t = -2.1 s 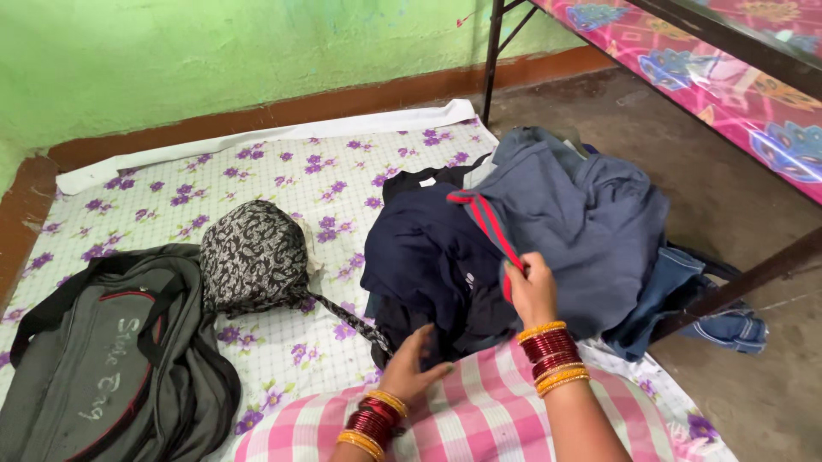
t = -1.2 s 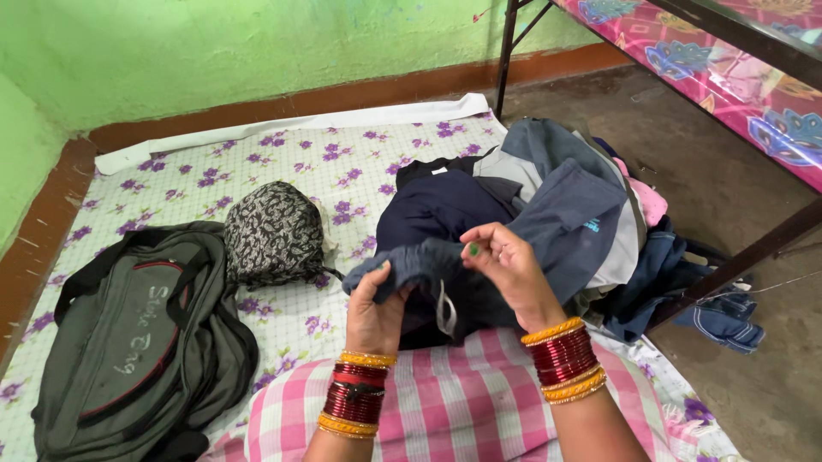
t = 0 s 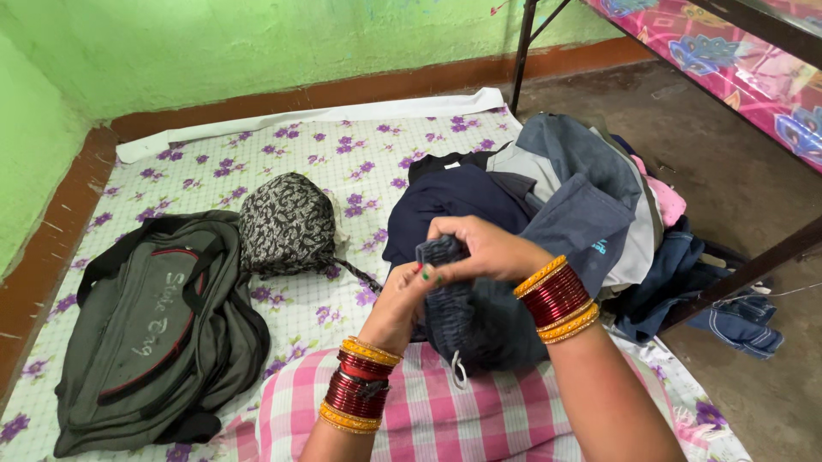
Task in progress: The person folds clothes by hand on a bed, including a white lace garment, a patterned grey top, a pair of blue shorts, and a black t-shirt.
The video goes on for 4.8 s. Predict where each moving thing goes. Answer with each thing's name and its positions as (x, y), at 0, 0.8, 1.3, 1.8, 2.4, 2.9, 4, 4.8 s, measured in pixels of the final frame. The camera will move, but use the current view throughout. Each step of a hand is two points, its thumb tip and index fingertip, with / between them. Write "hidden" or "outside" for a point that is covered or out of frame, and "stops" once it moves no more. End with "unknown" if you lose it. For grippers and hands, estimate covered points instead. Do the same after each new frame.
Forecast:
blue-grey shorts with red stripes: (507, 295) (444, 217) (411, 239) (391, 238) (435, 271) (440, 279) (438, 278) (448, 275)
left hand: (433, 270)/(448, 278) (360, 212)/(362, 186) (306, 217)/(301, 184) (295, 202)/(302, 171) (426, 224)/(426, 166) (436, 244)/(429, 165) (420, 229)/(405, 206) (435, 231)/(432, 207)
right hand: (434, 287)/(432, 257) (553, 86)/(554, 79) (532, 151)/(540, 144) (543, 148)/(539, 138) (458, 189)/(461, 194) (444, 197)/(433, 189) (485, 282)/(495, 250) (451, 238)/(448, 166)

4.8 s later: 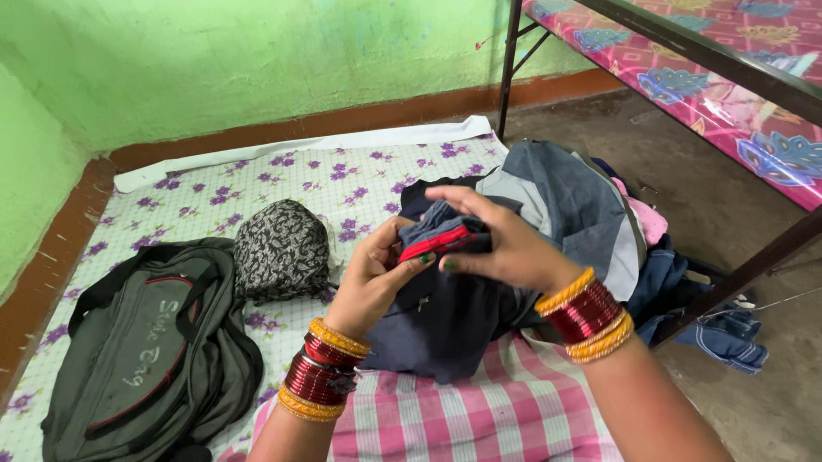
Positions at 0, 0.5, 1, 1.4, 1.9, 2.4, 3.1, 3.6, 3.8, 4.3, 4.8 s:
blue-grey shorts with red stripes: (439, 302) (455, 249) (476, 181) (473, 192) (456, 186) (443, 134) (440, 299) (401, 313) (392, 304) (438, 273) (454, 267)
left hand: (427, 259)/(424, 236) (428, 234)/(418, 191) (420, 279)/(420, 270) (395, 289)/(395, 277) (426, 309)/(440, 316) (388, 251)/(413, 233) (375, 255)/(400, 244) (394, 279)/(416, 264) (384, 268)/(405, 246) (457, 251)/(426, 221) (506, 274)/(483, 229)
right hand: (441, 267)/(437, 199) (419, 178)/(425, 138) unknown

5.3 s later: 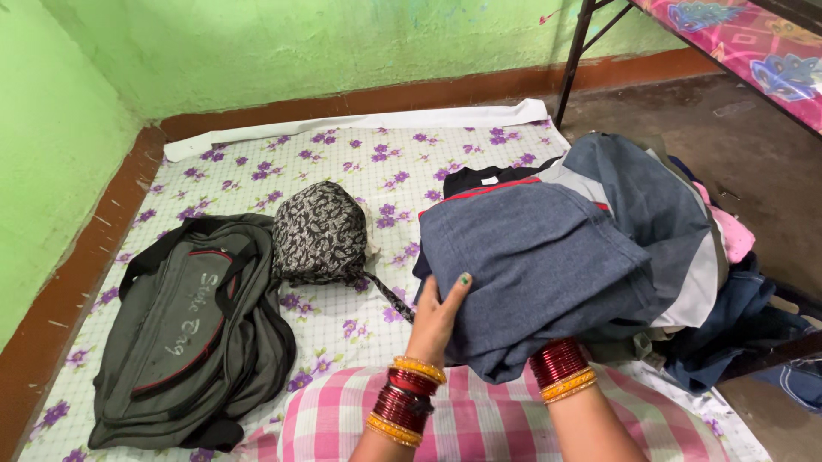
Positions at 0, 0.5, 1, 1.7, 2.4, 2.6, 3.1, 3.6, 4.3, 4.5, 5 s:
blue-grey shorts with red stripes: (527, 269) (498, 270) (468, 276) (470, 251) (385, 264) (373, 269) (350, 255) (341, 244) (331, 210) (316, 175) (335, 208)
left hand: (465, 278)/(448, 265) (442, 294)/(425, 254) (421, 297)/(407, 251) (414, 262)/(402, 226) (312, 260)/(336, 252) (325, 265)/(350, 262) (308, 244)/(335, 237) (311, 250)/(334, 240) (285, 231)/(290, 220) (280, 215)/(281, 203) (308, 226)/(301, 223)
right hand: (564, 254)/(523, 240) (584, 246)/(536, 232) (527, 258)/(515, 260) (539, 216)/(518, 220) (435, 219)/(429, 212) (422, 218)/(416, 219) (420, 232)/(412, 255) (389, 221)/(368, 238) (368, 191)/(361, 197) (355, 165)/(350, 166) (369, 226)/(382, 211)

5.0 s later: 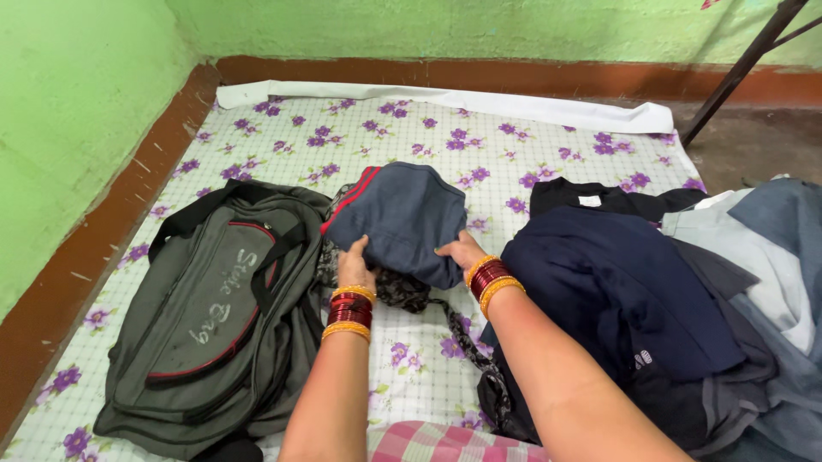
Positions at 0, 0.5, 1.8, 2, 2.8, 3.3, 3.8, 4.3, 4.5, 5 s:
blue-grey shorts with red stripes: (401, 221) (359, 228) (361, 251) stops
dark navy shorts: (610, 289) (610, 289) (610, 289) (610, 289) (586, 340) (599, 388) (669, 444) outside outside outside
left hand: (364, 236)/(355, 228) (326, 265)/(326, 267) (463, 301)/(433, 288) (547, 355)/(520, 321) (569, 365)/(562, 368) (608, 424)/(607, 385) (586, 404)/(573, 393) (588, 404)/(611, 397) (609, 431)/(638, 425) outside
right hand: (435, 246)/(450, 226) (401, 247)/(411, 213) (540, 291)/(557, 270) (643, 302)/(683, 277) (644, 391)/(633, 375) (682, 416)/(637, 405) (742, 408)/(719, 373) outside/(677, 407) outside/(723, 410) outside

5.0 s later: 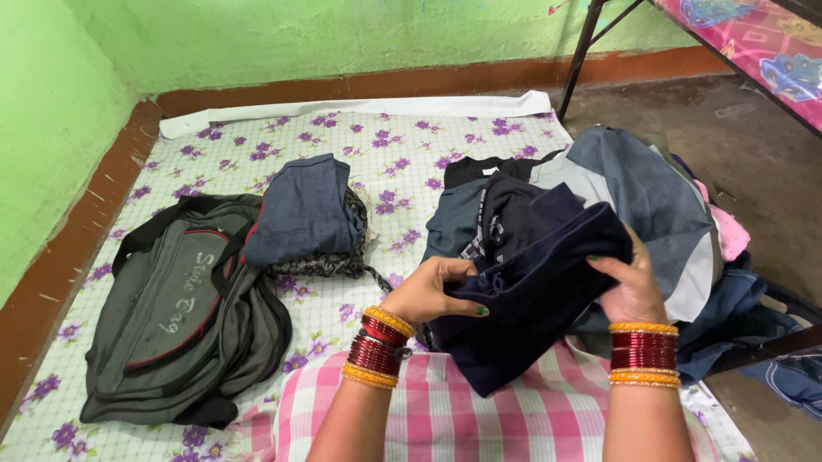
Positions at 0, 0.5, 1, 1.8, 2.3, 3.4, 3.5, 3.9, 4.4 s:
dark navy shorts: (527, 295) (528, 287) (521, 282) (497, 288) (514, 296) (531, 285) (527, 286) (490, 291) (468, 258)
left hand: (480, 314)/(470, 296) (412, 277)/(411, 251) (405, 252)/(403, 240) (399, 209)/(397, 209) (415, 239)/(413, 228) (470, 283)/(471, 260) (483, 279)/(488, 273) (478, 225)/(490, 229) (453, 181)/(479, 175)
right hand: (592, 260)/(600, 219) (614, 225)/(614, 210) (627, 204)/(638, 185) (608, 232)/(594, 211) (636, 228)/(635, 219) (584, 198)/(584, 188) (581, 195)/(579, 184) (607, 186)/(604, 147) (468, 317)/(475, 282)

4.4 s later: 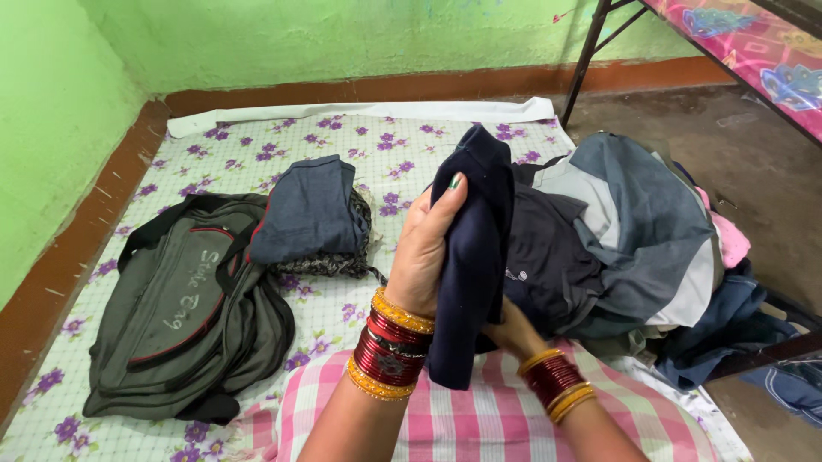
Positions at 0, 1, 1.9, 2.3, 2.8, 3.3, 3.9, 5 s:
dark navy shorts: (473, 257) (509, 270) (494, 246) (501, 247) (524, 210) (502, 246) (498, 277) (499, 308)
left hand: (460, 181)/(485, 176) (438, 260)/(465, 269) (340, 173)/(360, 164) (414, 216)/(417, 198) (315, 172)/(398, 164) (369, 212)/(420, 204) (411, 237)/(420, 229) (460, 268)/(474, 240)
right hand: (470, 318)/(477, 284) (557, 218)/(526, 208) (622, 219)/(614, 201) (585, 229)/(579, 204) (757, 159)/(647, 136) (635, 220)/(606, 203) (567, 238)/(564, 215) (488, 264)/(493, 232)

